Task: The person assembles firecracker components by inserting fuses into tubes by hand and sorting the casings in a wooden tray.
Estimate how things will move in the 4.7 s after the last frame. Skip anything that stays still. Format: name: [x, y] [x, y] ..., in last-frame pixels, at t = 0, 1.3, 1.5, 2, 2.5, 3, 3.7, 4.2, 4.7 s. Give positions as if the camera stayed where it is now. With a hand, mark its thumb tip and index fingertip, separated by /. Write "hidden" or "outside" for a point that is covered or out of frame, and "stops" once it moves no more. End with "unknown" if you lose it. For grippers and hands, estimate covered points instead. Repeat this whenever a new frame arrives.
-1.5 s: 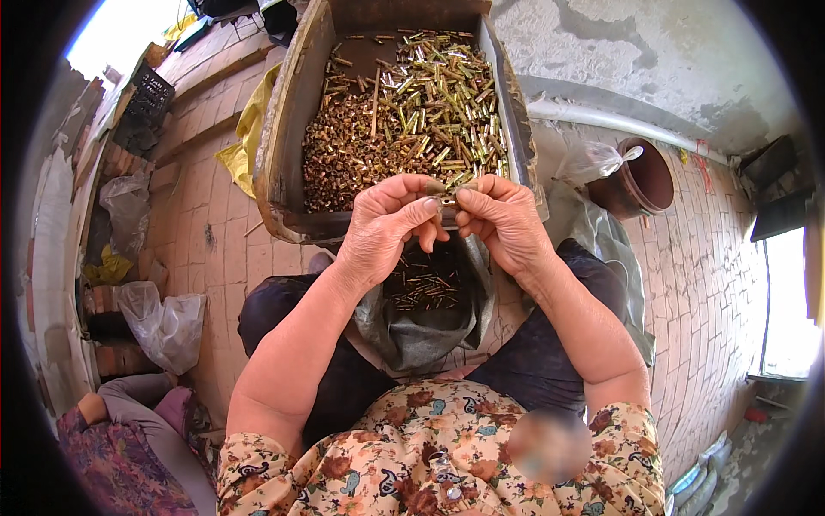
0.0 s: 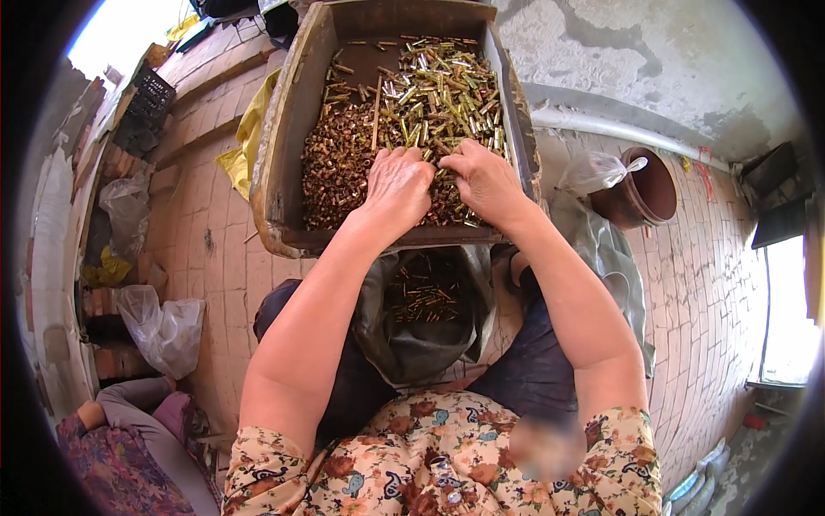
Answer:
small brass tube: hidden [450, 189] [446, 185] [443, 186] [443, 191] [440, 196] [442, 211] [436, 216] hidden
left hand: [416, 183]/[425, 178] [441, 190]/[441, 186] [428, 188]/[434, 182] [425, 189]/[430, 187] [427, 195]/[431, 189] [423, 201]/[427, 194] [426, 217]/[432, 210] [427, 227]/[434, 223] [428, 235]/[424, 230]
right hand: [462, 172]/[447, 165] [461, 196]/[457, 191] [459, 193]/[456, 187] [459, 193]/[456, 186] [462, 190]/[461, 183] [459, 195]/[460, 192] [459, 210]/[462, 206] [455, 214]/[458, 210] [467, 239]/[462, 232]

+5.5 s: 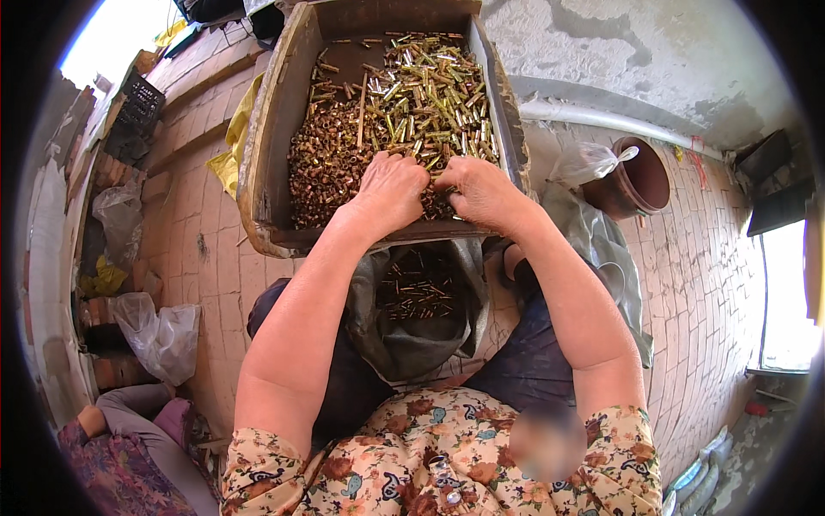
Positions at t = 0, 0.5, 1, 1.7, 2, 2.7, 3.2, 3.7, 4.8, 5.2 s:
small brass tube: hidden [442, 195] [446, 189] [432, 199] [432, 196] [431, 192] [427, 197] [437, 242] hidden hidden
left hand: [408, 192]/[415, 190] [410, 195]/[413, 191] [426, 191]/[427, 186] [414, 187]/[418, 182] [414, 186]/[416, 182] [415, 187]/[417, 181] [414, 195]/[416, 189] [429, 248]/[431, 244] [403, 183]/[408, 183] [408, 184]/[410, 183]
right hand: [457, 194]/[440, 190] [458, 198]/[445, 185] [455, 200]/[453, 188] [445, 208]/[440, 196] [446, 205]/[443, 196] [446, 200]/[450, 190] [443, 204]/[445, 197] [450, 244]/[449, 234] [468, 188]/[451, 185] [461, 194]/[455, 184]

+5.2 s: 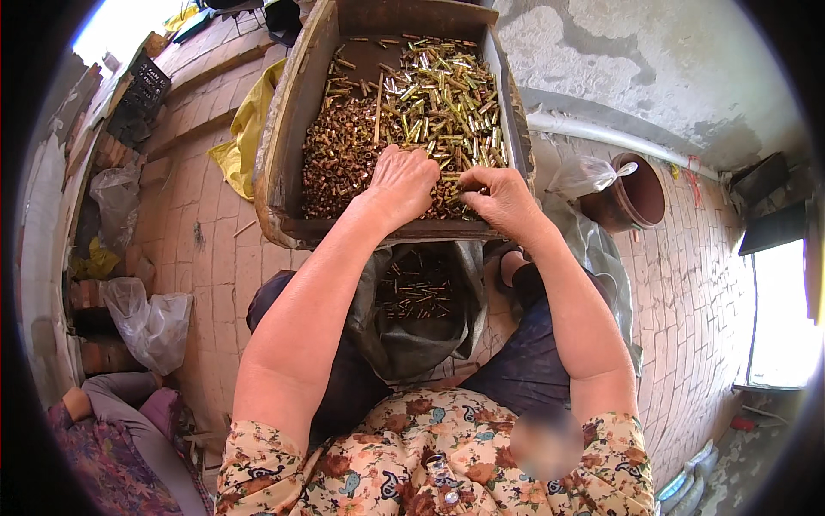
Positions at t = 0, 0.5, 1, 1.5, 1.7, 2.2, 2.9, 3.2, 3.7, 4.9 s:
small brass tube: hidden hidden [440, 190] [439, 184] [441, 183] [442, 187] [445, 191] [449, 198] [449, 221] hidden
left hand: [418, 184]/[420, 183] [428, 175]/[428, 174] [422, 169]/[428, 169] [426, 183]/[434, 178] [427, 183]/[432, 177] [426, 186]/[430, 183] [430, 195]/[436, 188] [433, 203]/[438, 198] [439, 222]/[446, 215] [393, 183]/[396, 181]
right hand: [470, 197]/[465, 186] [458, 194]/[452, 183] [452, 190]/[448, 186] [452, 193]/[447, 185] [456, 193]/[451, 184] [457, 190]/[453, 184] [462, 190]/[463, 185] [466, 191]/[466, 186] [468, 209]/[469, 205] [454, 319]/[441, 310]

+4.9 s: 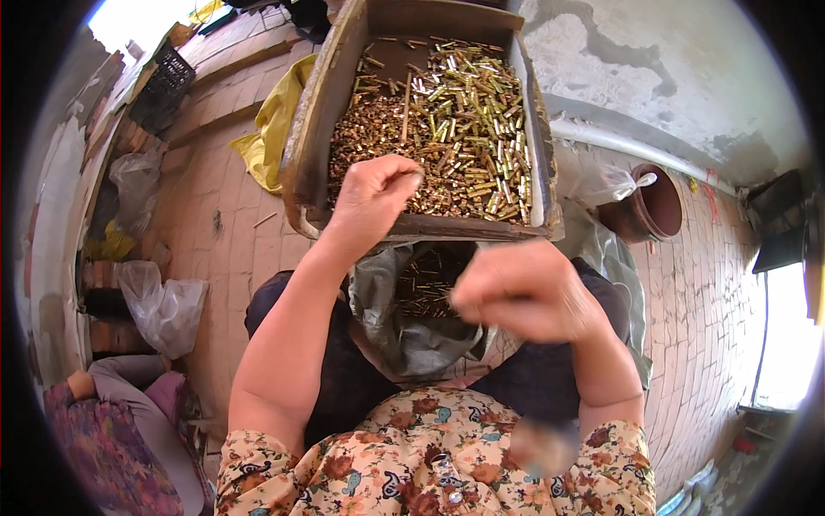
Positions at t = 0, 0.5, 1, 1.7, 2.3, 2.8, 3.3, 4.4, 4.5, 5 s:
small brass tube: hidden hidden hidden [494, 192] [466, 196] [468, 194] [466, 197] [474, 240] [474, 247] hidden
left hand: [421, 181]/[424, 179] [435, 181]/[445, 178] [444, 179]/[450, 174] [452, 188]/[457, 187] [452, 189]/[457, 189] [455, 189]/[459, 190] [454, 191]/[459, 189] [466, 241]/[469, 244] [465, 248]/[467, 252] [438, 220]/[442, 216]
right hand: [477, 315]/[465, 305] outside/[415, 500] [514, 191]/[506, 171] [499, 197]/[494, 180] [478, 205]/[473, 198] [482, 195]/[481, 190] [481, 198]/[482, 192] [488, 238]/[488, 231] [487, 243]/[486, 236] [486, 236]/[482, 233]

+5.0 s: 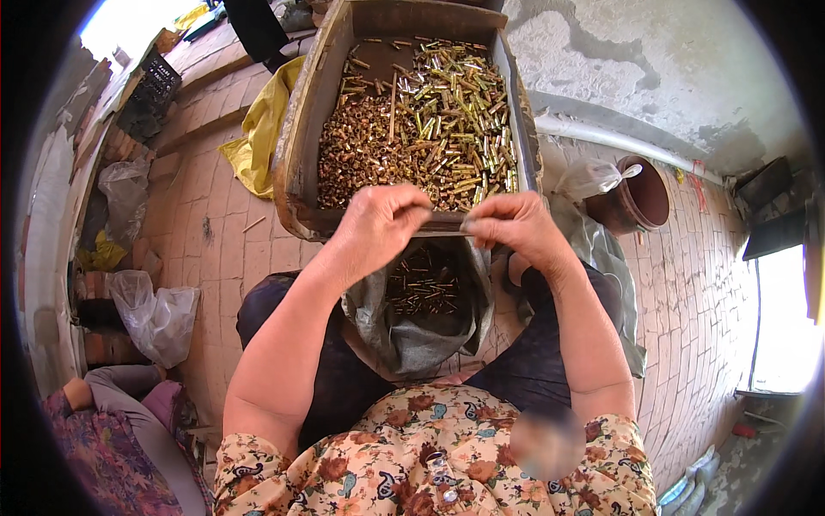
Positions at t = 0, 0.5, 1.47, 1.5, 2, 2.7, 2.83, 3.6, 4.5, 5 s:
left hand: [425, 215]/[428, 211] [417, 192]/[425, 191] [439, 190]/[439, 188] [444, 193]/[444, 191] [449, 211]/[452, 201] [446, 192]/[447, 187] [443, 189]/[447, 186] [440, 178]/[445, 181] [440, 179]/[443, 183] [446, 189]/[447, 186]
right hand: [472, 229]/[469, 227] [481, 189]/[468, 180] [469, 188]/[463, 165] [469, 189]/[466, 166] [467, 189]/[471, 175] [479, 179]/[477, 172] [480, 178]/[477, 172] [476, 180]/[473, 176] [473, 187]/[473, 180] [476, 194]/[477, 190]

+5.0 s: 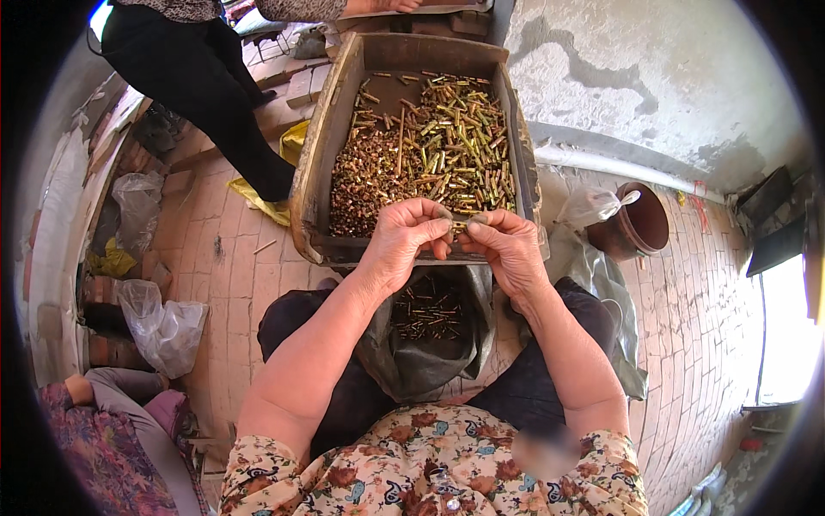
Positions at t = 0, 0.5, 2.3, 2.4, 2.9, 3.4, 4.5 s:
right hand: [475, 225]/[476, 221] [478, 228]/[480, 225] [479, 188]/[477, 178] [472, 187]/[469, 177] [470, 195]/[459, 189] [481, 185]/[481, 175] [487, 201]/[486, 193]

